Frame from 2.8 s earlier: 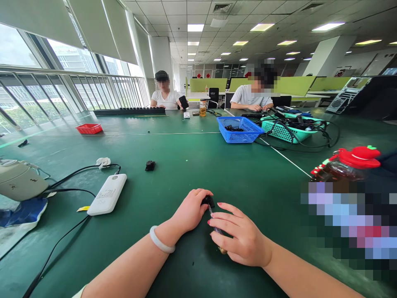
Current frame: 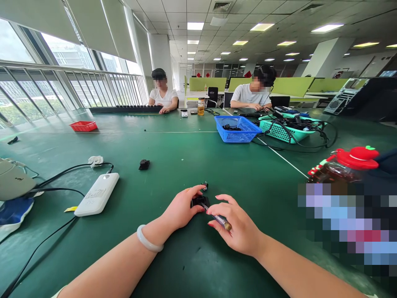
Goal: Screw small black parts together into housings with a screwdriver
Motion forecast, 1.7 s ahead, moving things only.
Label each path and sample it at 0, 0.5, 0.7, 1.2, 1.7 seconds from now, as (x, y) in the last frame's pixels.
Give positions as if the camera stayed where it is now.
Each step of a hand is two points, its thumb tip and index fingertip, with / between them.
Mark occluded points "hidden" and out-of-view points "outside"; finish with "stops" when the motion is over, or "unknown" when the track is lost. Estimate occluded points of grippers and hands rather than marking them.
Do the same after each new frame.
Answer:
small screwdriver with brass-colored cap: (218, 217) (228, 201) (227, 210) (224, 212) (224, 215)
right hand: (214, 220)/(211, 216) (229, 201)/(233, 192) (228, 210)/(230, 202) (225, 213)/(222, 210) (221, 213)/(220, 208)

